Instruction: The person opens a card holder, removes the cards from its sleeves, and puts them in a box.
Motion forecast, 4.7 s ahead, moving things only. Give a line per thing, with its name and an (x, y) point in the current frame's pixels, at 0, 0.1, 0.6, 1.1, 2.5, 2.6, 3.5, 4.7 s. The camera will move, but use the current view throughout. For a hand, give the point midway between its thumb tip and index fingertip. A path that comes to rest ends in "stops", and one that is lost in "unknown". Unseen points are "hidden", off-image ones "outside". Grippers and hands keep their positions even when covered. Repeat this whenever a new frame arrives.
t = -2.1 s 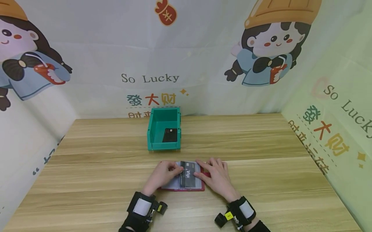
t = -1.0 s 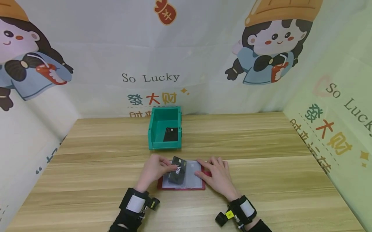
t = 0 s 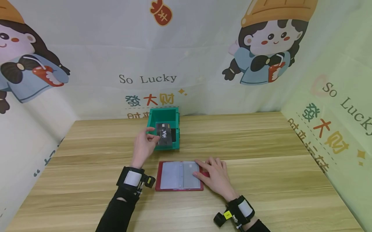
left hand: (155, 132) (154, 130) (159, 127) (164, 131) (172, 153) (174, 162) (182, 174) (181, 173)

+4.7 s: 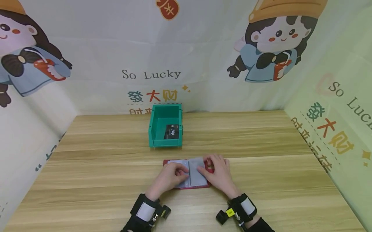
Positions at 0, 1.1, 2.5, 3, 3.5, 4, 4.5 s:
left hand: (184, 170) (180, 162) (176, 165) (180, 164) stops
right hand: (195, 162) (185, 171) (191, 162) stops

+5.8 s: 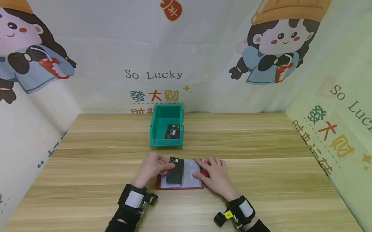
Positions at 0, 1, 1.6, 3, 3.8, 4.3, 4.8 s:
plain black chip card: (175, 170) (170, 140) (169, 128) (173, 132) stops
left hand: (168, 163) (162, 134) (161, 123) (169, 135) (177, 159) (180, 166) (180, 167)

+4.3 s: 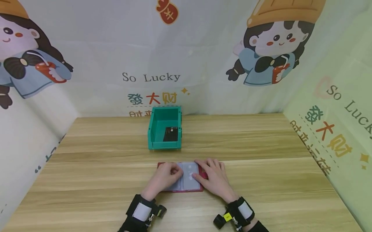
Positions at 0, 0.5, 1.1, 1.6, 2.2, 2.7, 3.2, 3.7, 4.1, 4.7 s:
left hand: (179, 168) (179, 169) (179, 169) (181, 166) (172, 166) (165, 163) (178, 169) stops

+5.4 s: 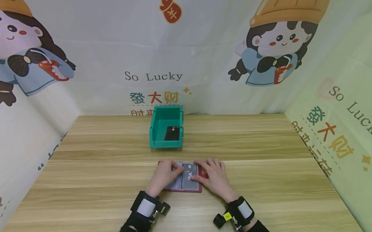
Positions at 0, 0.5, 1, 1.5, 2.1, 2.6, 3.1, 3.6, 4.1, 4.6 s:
black VIP card: (189, 176) (189, 176) (186, 176) (184, 176) (176, 175) (171, 169) (169, 150) (168, 135) (172, 131) (173, 132)
left hand: (179, 167) (177, 167) (178, 168) (175, 167) (169, 166) (164, 159) (159, 142) (161, 132) (164, 127) (166, 130)

